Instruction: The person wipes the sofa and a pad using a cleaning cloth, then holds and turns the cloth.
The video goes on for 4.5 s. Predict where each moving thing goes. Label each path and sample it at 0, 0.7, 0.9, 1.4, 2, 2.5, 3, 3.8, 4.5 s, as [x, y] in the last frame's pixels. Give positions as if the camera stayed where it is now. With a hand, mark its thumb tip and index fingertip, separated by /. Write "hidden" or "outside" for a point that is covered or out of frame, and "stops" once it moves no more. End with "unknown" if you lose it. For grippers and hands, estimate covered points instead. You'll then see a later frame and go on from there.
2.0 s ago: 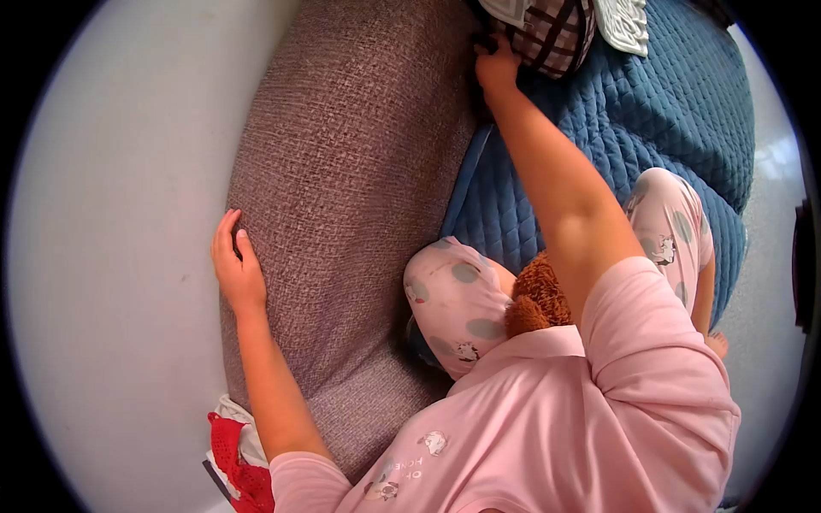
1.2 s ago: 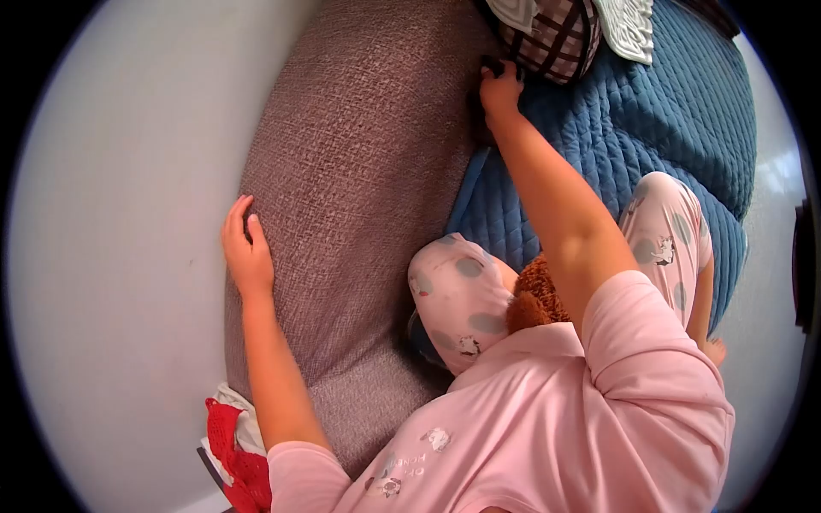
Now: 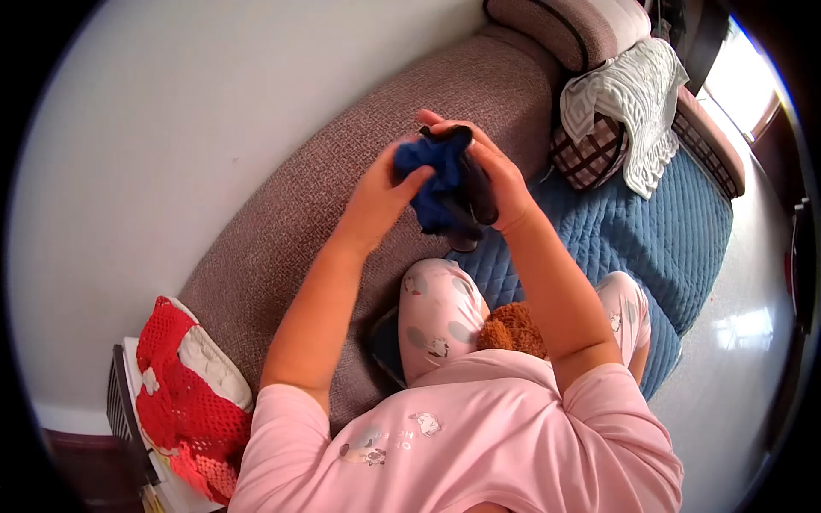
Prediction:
blue and gray cleaning cloth: [445, 182] [455, 187] [458, 174] [459, 77] [364, 166] [488, 70] [409, 107] [388, 173] [480, 89]
left hand: [427, 161]/[423, 143] [436, 136]/[453, 135] [419, 135]/[438, 130] [325, 135]/[327, 135] stops
right hand: [471, 138]/[436, 124] [501, 176]/[513, 119] [461, 186]/[468, 149] [445, 82]/[462, 67] [364, 167]/[362, 152] [481, 68]/[495, 58] [413, 111]/[412, 97] [391, 193]/[377, 176] [486, 101]/[479, 87]

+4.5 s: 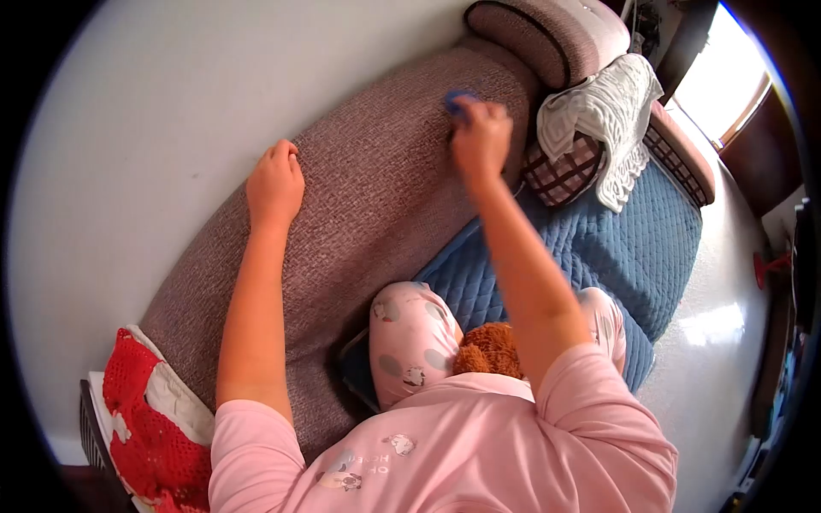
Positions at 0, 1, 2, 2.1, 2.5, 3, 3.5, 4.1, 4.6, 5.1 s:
blue and gray cleaning cloth: [459, 105] [489, 90] [516, 130] [516, 124] [512, 130] [428, 142] [472, 92] [346, 206] [323, 182] [315, 201]
left hand: [291, 153]/[290, 153] [308, 158]/[305, 156] [305, 156]/[305, 157] [306, 157]/[305, 157] [306, 157]/[305, 158] [306, 157]/[305, 159] [303, 156]/[302, 157] [363, 205]/[321, 156] [336, 164]/[326, 149] [326, 192]/[324, 171]
right hand: [464, 118]/[459, 103] [493, 92]/[494, 79] [528, 105]/[535, 101] [527, 99]/[532, 95] [526, 110]/[531, 109] [423, 165]/[421, 142] [477, 98]/[475, 83] [365, 162]/[329, 173] [398, 122]/[395, 110] [395, 123]/[393, 105]

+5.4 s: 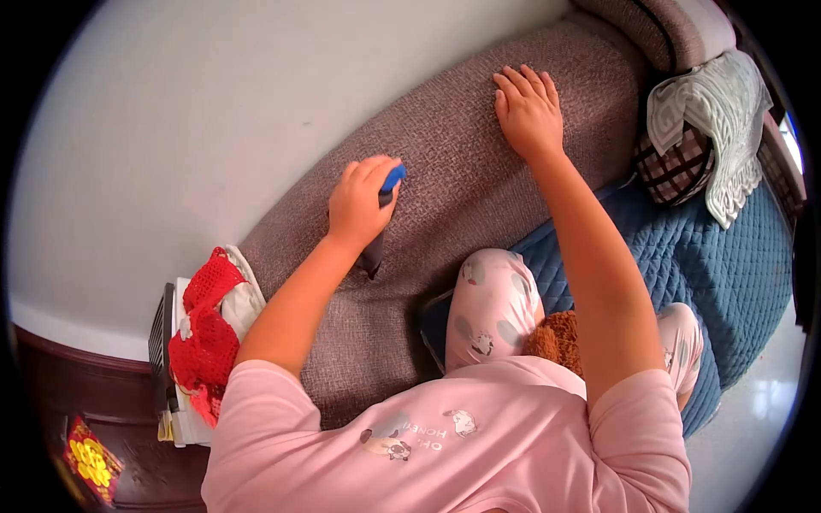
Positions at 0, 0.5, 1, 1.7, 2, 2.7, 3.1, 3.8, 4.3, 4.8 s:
blue and gray cleaning cloth: [387, 190] [409, 105] [364, 184] [363, 166] [336, 201] [357, 161] [402, 160] [435, 150] [457, 107] [468, 101]
left hand: [396, 185]/[398, 163] [412, 90]/[401, 84] [374, 177]/[368, 165] [374, 163]/[368, 150] [348, 201]/[346, 185] [366, 158]/[356, 149] [414, 157]/[402, 145] [444, 151]/[439, 134] [470, 99]/[455, 92] [480, 97]/[469, 86]

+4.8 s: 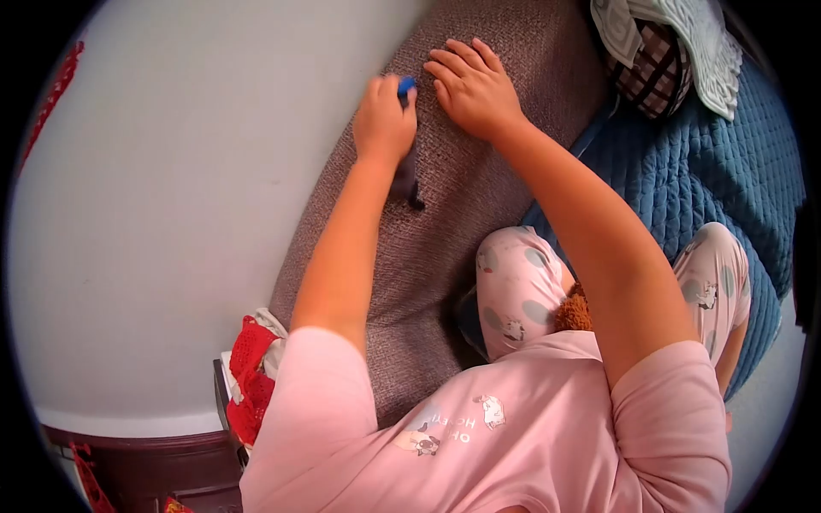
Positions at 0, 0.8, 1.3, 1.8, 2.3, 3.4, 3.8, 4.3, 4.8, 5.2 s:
blue and gray cleaning cloth: [405, 100] [415, 65] [378, 196] [385, 113] [386, 135] [434, 74] [411, 170] [443, 38] [425, 86] [473, 16]
left hand: [414, 91]/[400, 85] [424, 46]/[405, 43] [387, 193]/[375, 176] [392, 103]/[378, 98] [396, 129]/[384, 119] [442, 66]/[426, 57] [415, 173]/[407, 150] [447, 29]/[429, 21] [374, 93]/[374, 67] [374, 96]/[384, 90]
right hand: [436, 80]/[432, 61] [439, 82]/[434, 62] [437, 84]/[433, 63] [439, 81]/[435, 61] [438, 81]/[433, 62] [459, 21]/[457, 11] [459, 24]/[457, 12] [461, 24]/[460, 14] [428, 80]/[430, 57] outside

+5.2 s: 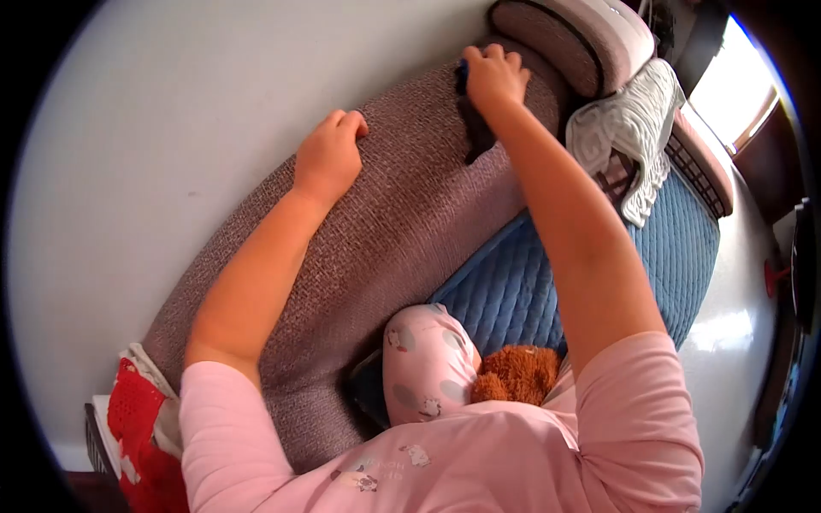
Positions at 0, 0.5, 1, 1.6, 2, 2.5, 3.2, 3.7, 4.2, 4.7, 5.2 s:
blue and gray cleaning cloth: [470, 92] [450, 91] [459, 91] [448, 95] [460, 104] [498, 62] [444, 78] [439, 96] [492, 102] [496, 101] [419, 126]
right hand: [477, 66]/[470, 53] [429, 83]/[453, 73] [448, 79]/[461, 63] [438, 89]/[454, 76] [450, 95]/[465, 83] [494, 52]/[503, 46] [438, 72]/[443, 58] [433, 87]/[443, 78] [490, 92]/[499, 81] [496, 89]/[505, 80] [418, 113]/[421, 101]

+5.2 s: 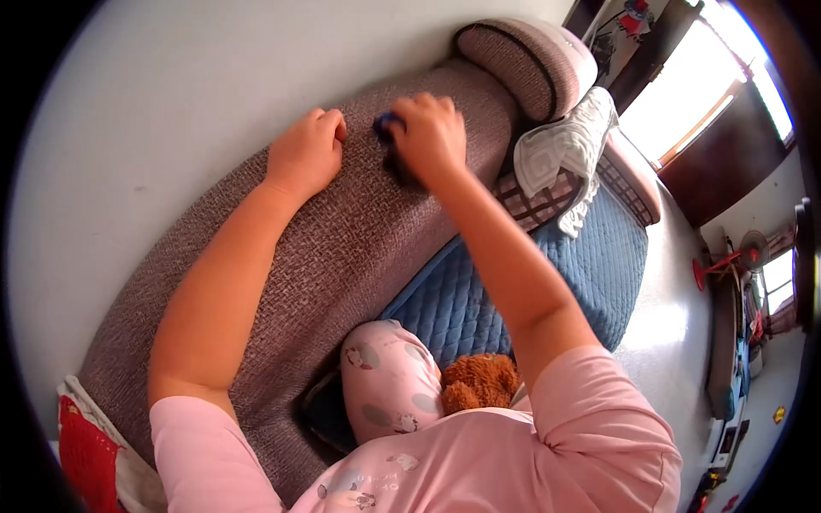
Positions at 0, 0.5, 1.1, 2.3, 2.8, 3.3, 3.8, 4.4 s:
blue and gray cleaning cloth: [391, 136] [412, 86] [409, 119] [453, 89] [434, 129] [466, 112] [467, 127] [467, 124]
right hand: [393, 123]/[396, 112] [409, 74]/[417, 68] [403, 107]/[409, 95] [452, 77]/[462, 71] [430, 123]/[442, 113] [461, 100]/[478, 94] [464, 122]/[476, 118] [467, 108]/[480, 100]

